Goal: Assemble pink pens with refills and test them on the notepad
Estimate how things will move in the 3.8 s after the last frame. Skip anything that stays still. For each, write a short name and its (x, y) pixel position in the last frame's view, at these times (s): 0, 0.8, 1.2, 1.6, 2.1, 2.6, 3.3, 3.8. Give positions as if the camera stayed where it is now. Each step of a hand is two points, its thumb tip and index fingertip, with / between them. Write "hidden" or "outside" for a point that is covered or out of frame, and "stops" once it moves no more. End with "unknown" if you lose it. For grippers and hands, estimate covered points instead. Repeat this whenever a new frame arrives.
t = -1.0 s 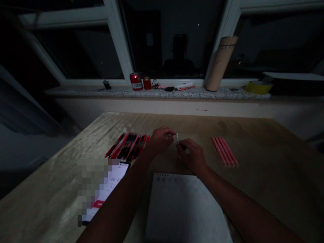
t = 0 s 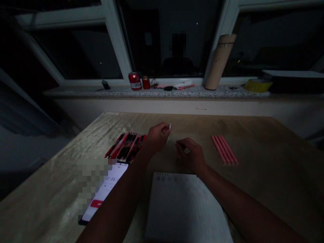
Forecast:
white pen refill: (170, 127) (173, 138) (174, 142) (173, 142) (171, 141) (172, 144) stops
left hand: (170, 130)/(170, 130) (173, 145)/(176, 144) (172, 144)/(176, 143) (175, 139)/(175, 143) (171, 140)/(171, 143) (164, 142)/(163, 141) (168, 146)/(168, 146) (170, 146)/(168, 147)

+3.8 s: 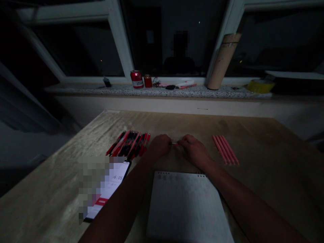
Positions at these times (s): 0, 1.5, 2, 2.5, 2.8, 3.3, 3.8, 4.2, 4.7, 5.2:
pink pen barrel: (178, 144) (182, 144) (186, 144) (186, 143) (186, 142) (183, 142) stops
left hand: (171, 145)/(169, 146) (175, 145)/(172, 147) (172, 145)/(170, 146) (173, 145)/(172, 146) (173, 144)/(171, 143) (164, 141)/(164, 140) (168, 142)/(166, 141) (168, 141)/(166, 140) (167, 140)/(166, 141) (162, 132)/(163, 135)
right hand: (185, 149)/(178, 145) (187, 145)/(182, 143) (189, 144)/(186, 143) (190, 143)/(187, 143) (191, 143)/(187, 142) (188, 142)/(183, 141) (189, 141)/(184, 140) (189, 142)/(185, 140) (189, 142)/(185, 141) (204, 131)/(198, 132)

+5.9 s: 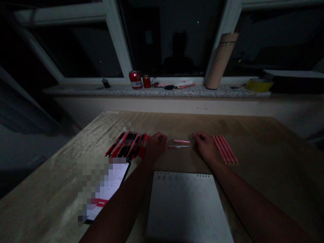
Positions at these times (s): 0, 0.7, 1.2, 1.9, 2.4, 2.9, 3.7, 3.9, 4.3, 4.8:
left hand: (166, 137)/(166, 142) (171, 148)/(170, 147) (170, 149)/(168, 147) (170, 148)/(168, 148) (170, 148)/(169, 148) (172, 147)/(172, 146) (176, 146)/(176, 144) (178, 146)/(177, 143) (178, 145)/(177, 143) (175, 141)/(173, 142)
right hand: (194, 135)/(193, 137) (180, 148)/(179, 148) (180, 149)/(179, 148) (180, 148)/(180, 148) (181, 147)/(181, 147) (180, 146)/(180, 146) (180, 144)/(178, 144) (181, 144)/(179, 144) (181, 143)/(180, 144) (185, 141)/(184, 142)

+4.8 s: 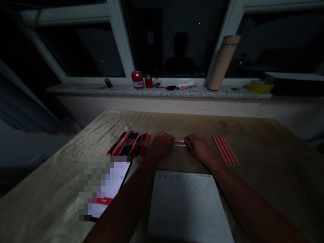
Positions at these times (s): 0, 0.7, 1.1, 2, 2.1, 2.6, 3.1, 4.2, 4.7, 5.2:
pink pen barrel: (180, 141) (179, 140) (179, 138) (179, 140) (179, 140) (181, 138) (193, 130) (193, 130) (189, 134) (184, 138)
white pen refill: (180, 145) (180, 145) (180, 145) (180, 145) (180, 145) (180, 145) (180, 145) (180, 142) (175, 130) (175, 132)
left hand: (176, 141)/(174, 142) (171, 140)/(171, 140) (169, 139)/(170, 139) (172, 140)/(174, 139) (173, 140)/(174, 139) (172, 138)/(174, 137) (175, 145)/(174, 144) (173, 145)/(174, 145) (171, 137)/(173, 131) (174, 138)/(173, 137)
right hand: (186, 141)/(185, 142) (188, 142)/(187, 142) (188, 141)/(186, 140) (186, 143)/(183, 139) (187, 143)/(182, 139) (186, 142)/(183, 140) (191, 135)/(192, 135) (191, 135)/(192, 134) (186, 140)/(187, 136) (184, 145)/(183, 144)

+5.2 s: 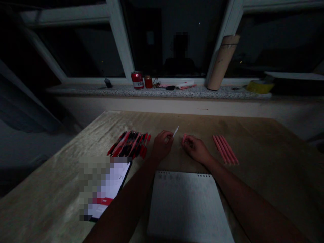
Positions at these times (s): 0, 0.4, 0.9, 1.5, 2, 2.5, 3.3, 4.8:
white pen refill: (175, 132) (171, 130) (169, 131) (165, 130) (165, 130) (170, 133) (194, 124) (187, 128)
left hand: (174, 138)/(173, 137) (172, 136)/(169, 129) (173, 136)/(168, 128) (169, 134)/(160, 124) (169, 133)/(156, 122) (172, 136)/(165, 127) (170, 140)/(170, 133) (167, 142)/(166, 139)

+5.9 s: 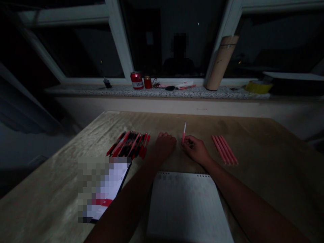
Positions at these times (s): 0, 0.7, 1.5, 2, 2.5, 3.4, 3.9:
left hand: (174, 143)/(173, 145) (172, 141)/(173, 141) (179, 123)/(178, 122) (181, 122)/(179, 121) (181, 123)/(180, 122) (181, 124)/(181, 123) (182, 128)/(182, 123)

